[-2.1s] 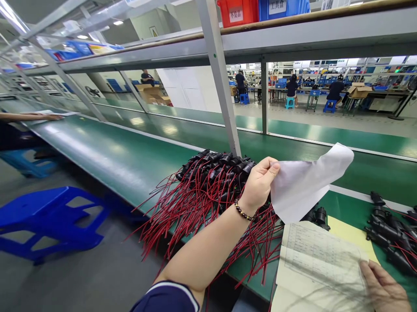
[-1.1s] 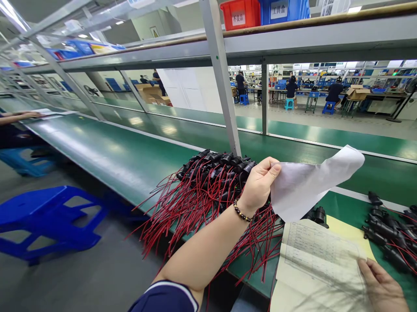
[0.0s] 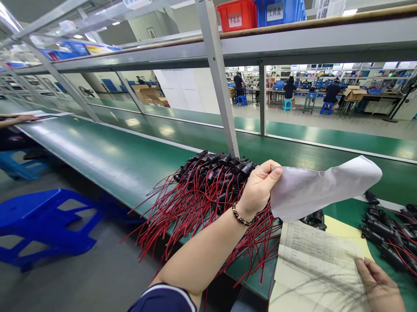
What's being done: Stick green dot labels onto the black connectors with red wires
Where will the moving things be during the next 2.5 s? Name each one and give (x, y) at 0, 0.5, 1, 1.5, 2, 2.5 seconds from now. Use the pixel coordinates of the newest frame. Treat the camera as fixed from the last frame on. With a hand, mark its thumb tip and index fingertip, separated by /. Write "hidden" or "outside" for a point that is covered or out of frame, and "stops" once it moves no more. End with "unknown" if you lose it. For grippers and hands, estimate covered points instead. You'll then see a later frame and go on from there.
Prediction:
white paper sheet: (319, 187) (317, 187) (323, 189) (325, 191) (335, 199) (339, 209)
left hand: (282, 169)/(280, 177) (283, 169)/(281, 178) (285, 170)/(281, 179) (287, 172)/(283, 181) (291, 175)/(285, 185) (294, 183)/(286, 191)

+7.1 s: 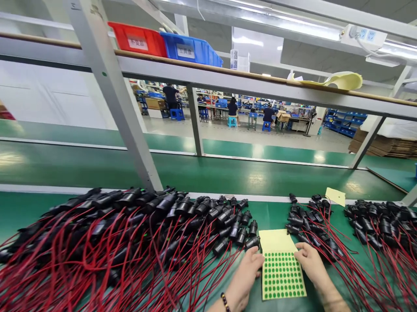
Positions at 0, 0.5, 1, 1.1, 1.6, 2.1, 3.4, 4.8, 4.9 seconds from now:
yellow sheet of green dot labels: (283, 275) (286, 251) (286, 294) (285, 297) (285, 294) (286, 288) (285, 288) stops

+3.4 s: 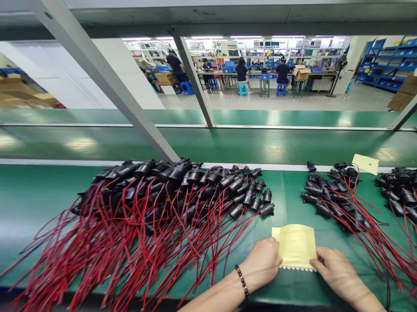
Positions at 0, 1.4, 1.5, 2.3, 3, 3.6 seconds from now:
left hand: (277, 259)/(278, 257) (298, 294)/(308, 257) (302, 298)/(309, 258) (272, 303)/(278, 257) (269, 260)/(271, 240) (282, 245)/(278, 249)
right hand: (314, 259)/(317, 269) (315, 259)/(319, 266) (314, 259)/(319, 266) (321, 263)/(320, 263) (318, 251)/(321, 262) (335, 249)/(331, 262)

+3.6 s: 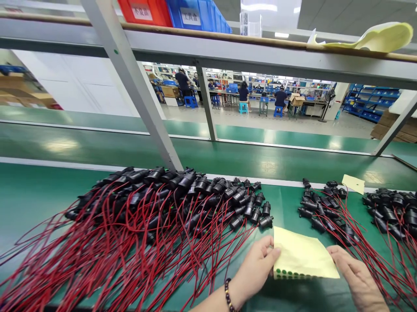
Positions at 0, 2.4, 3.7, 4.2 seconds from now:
yellow sheet of green dot labels: (303, 257) (292, 267) stops
black connector with red wires: hidden (264, 260) (269, 279) (271, 279)
left hand: (285, 248)/(280, 255) (270, 266)/(272, 267) (280, 295)/(276, 271) (279, 288)/(276, 281)
right hand: (330, 257)/(327, 271) (290, 242)/(286, 248) (283, 283)/(288, 290) (276, 280)/(277, 292)

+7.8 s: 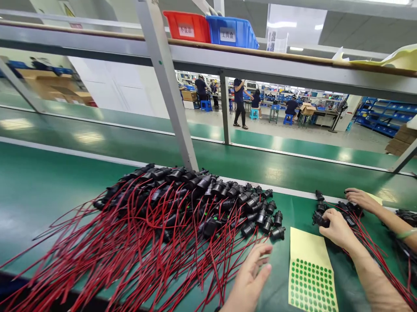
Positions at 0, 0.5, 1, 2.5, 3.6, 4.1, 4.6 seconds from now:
black connector with red wires: (321, 220) (284, 274) (282, 279) (287, 290) (287, 293) (287, 293) (244, 236)
left hand: (270, 264)/(273, 248) (281, 270)/(294, 275) (289, 288)/(285, 280) (293, 301)/(290, 285) outside/(290, 287) (285, 306)/(286, 286) (244, 240)/(246, 228)
right hand: (323, 228)/(321, 226) (311, 254)/(309, 258) (304, 256)/(298, 262) (296, 293)/(294, 306) unknown

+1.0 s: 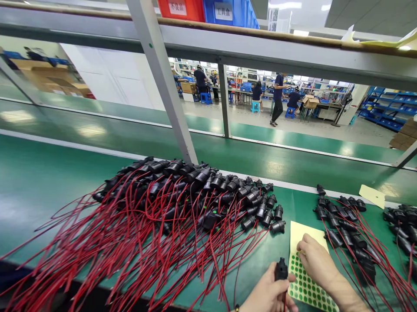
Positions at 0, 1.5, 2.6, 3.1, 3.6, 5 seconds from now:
black connector with red wires: (281, 272) (286, 284) (286, 286) (286, 285) (244, 229) (238, 245)
left hand: (289, 282)/(284, 273) (292, 294)/(289, 279) (287, 306)/(289, 280) (284, 298)/(286, 279) (244, 234)/(245, 222) (288, 265)/(298, 268)
right hand: (304, 250)/(298, 256) (295, 287)/(293, 299) unknown

